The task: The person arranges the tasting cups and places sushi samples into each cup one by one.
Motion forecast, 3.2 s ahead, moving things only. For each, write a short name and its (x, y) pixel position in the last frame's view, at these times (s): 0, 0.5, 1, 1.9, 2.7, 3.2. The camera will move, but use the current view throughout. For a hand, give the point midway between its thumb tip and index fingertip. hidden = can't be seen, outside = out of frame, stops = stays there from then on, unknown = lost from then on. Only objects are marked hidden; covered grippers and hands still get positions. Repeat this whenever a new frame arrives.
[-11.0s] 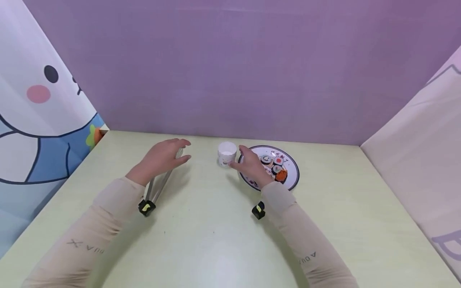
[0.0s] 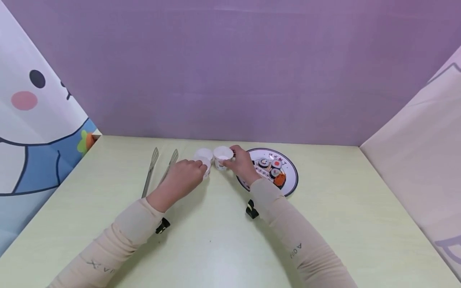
left hand: (197, 171) (195, 173) (199, 172) (216, 161) (223, 162) (224, 162)

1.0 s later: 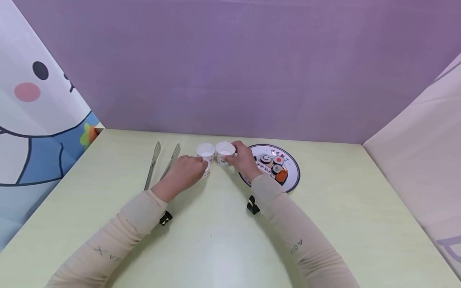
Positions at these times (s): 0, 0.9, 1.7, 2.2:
left hand: (201, 168) (218, 156) (225, 157) (226, 157)

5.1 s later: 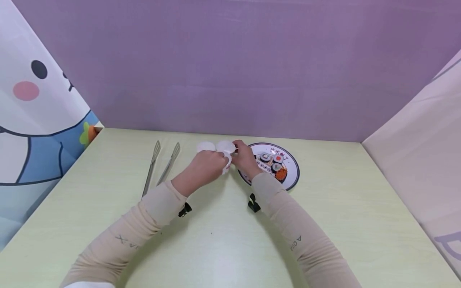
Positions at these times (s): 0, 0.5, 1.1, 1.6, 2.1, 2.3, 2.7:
left hand: (222, 165) (221, 169) (222, 173) (221, 175) (221, 171) (216, 162) (220, 157)

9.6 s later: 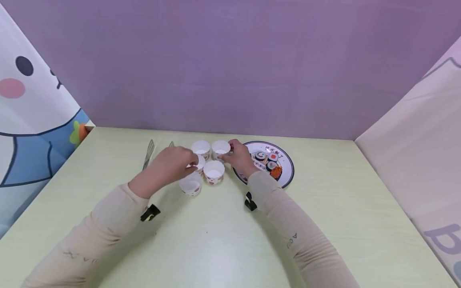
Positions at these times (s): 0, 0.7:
left hand: (192, 170) (209, 151)

